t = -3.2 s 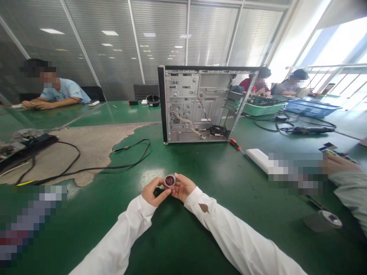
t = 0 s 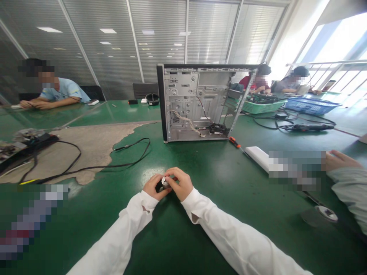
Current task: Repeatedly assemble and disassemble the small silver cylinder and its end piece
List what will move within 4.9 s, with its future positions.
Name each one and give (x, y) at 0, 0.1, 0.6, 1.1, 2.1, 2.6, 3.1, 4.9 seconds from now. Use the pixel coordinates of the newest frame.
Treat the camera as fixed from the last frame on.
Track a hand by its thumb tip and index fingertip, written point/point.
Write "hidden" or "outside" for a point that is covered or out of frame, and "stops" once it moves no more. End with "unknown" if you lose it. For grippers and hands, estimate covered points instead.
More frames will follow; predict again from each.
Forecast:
small silver cylinder: (165, 183) (165, 182) (165, 182) (164, 180) (162, 185) (231, 228) hidden hidden
left hand: (170, 189)/(168, 180) (170, 189)/(168, 180) (170, 189)/(167, 181) (167, 187)/(165, 176) (162, 191)/(167, 178) (155, 186)/(161, 174) stops
right hand: (168, 179)/(164, 177) (169, 177)/(165, 176) (177, 187)/(176, 179) (186, 181)/(183, 175) (162, 192)/(160, 176) (232, 234)/(228, 212) unknown

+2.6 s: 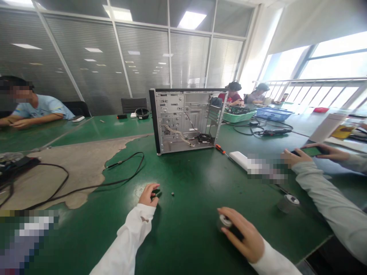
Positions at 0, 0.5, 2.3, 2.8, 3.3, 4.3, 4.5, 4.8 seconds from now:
small silver cylinder: (224, 223) hidden hidden hidden (298, 219) (304, 220) stops
small metal end piece: hidden hidden hidden hidden hidden (222, 189) (214, 184) (213, 184)

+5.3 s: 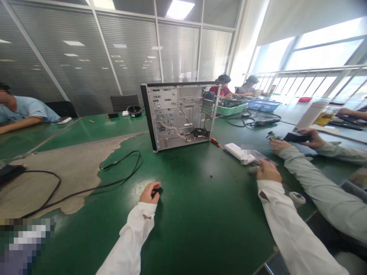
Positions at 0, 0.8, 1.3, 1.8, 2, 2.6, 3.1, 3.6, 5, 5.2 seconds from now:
small silver cylinder: (279, 188) (279, 188) (279, 188) hidden hidden hidden (258, 171) (182, 183) (158, 189) (162, 193)
left hand: (156, 194)/(160, 185) (157, 194)/(160, 184) (156, 194)/(160, 185) (156, 194)/(160, 185) (157, 194)/(160, 185) (156, 195)/(160, 185) (156, 194)/(160, 185) (156, 196)/(160, 186) (162, 191)/(157, 184) (164, 195)/(161, 187)
right hand: (259, 168)/(260, 160) (220, 176)/(214, 170) (232, 167)/(228, 166) (263, 162)/(262, 160) (263, 164)/(262, 161) (263, 167)/(264, 164) (251, 171)/(260, 164) (181, 188)/(182, 170) (163, 186)/(157, 194) (162, 186)/(157, 192)

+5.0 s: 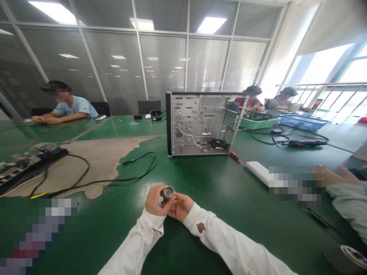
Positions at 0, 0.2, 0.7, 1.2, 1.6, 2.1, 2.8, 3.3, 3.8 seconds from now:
left hand: (172, 197)/(168, 188) (173, 202)/(172, 192) (168, 195)/(167, 188) (172, 197)/(170, 189) (168, 192)/(174, 199) (168, 192)/(177, 201) (174, 199)/(174, 195) (171, 204)/(170, 193) (175, 207)/(171, 192)
right hand: (173, 192)/(166, 198) (173, 192)/(167, 196) (177, 191)/(181, 186) (177, 195)/(176, 180) (177, 190)/(176, 181) (179, 185)/(175, 188) (177, 193)/(178, 183) (172, 202)/(172, 186) (175, 197)/(171, 191)

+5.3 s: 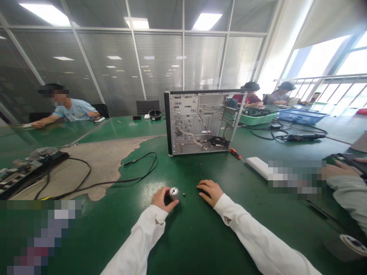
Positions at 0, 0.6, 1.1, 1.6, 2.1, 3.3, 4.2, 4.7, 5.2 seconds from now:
small silver cylinder: (174, 194) (174, 194) (173, 194) (177, 196) (193, 201) hidden hidden hidden hidden
left hand: (176, 202)/(171, 192) (176, 201)/(171, 192) (176, 201)/(172, 192) (179, 205)/(176, 196) (183, 211)/(183, 198) (172, 195)/(174, 191) stops
right hand: (201, 194)/(197, 188) (201, 193)/(197, 188) (201, 193)/(197, 188) (187, 204)/(183, 192) (197, 206)/(194, 194) (188, 201)/(183, 190) (281, 171)/(282, 168) (285, 178)/(283, 177) (287, 182)/(289, 182)

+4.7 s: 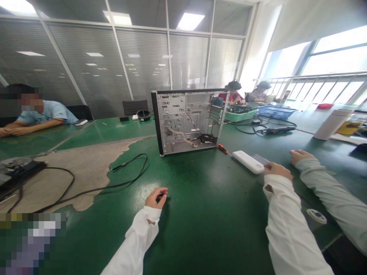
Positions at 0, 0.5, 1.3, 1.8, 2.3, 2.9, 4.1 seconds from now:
small silver cylinder: (314, 219) (314, 219) hidden hidden (316, 224) (201, 203) (172, 192)
left hand: (165, 195)/(167, 191) (166, 195)/(168, 191) (165, 196)/(167, 191) (165, 196)/(167, 192) (165, 196)/(167, 192) (164, 197)/(167, 191) (162, 203)/(166, 193)
right hand: (265, 168)/(264, 167) (267, 172)/(268, 171) (283, 178)/(290, 170) unknown

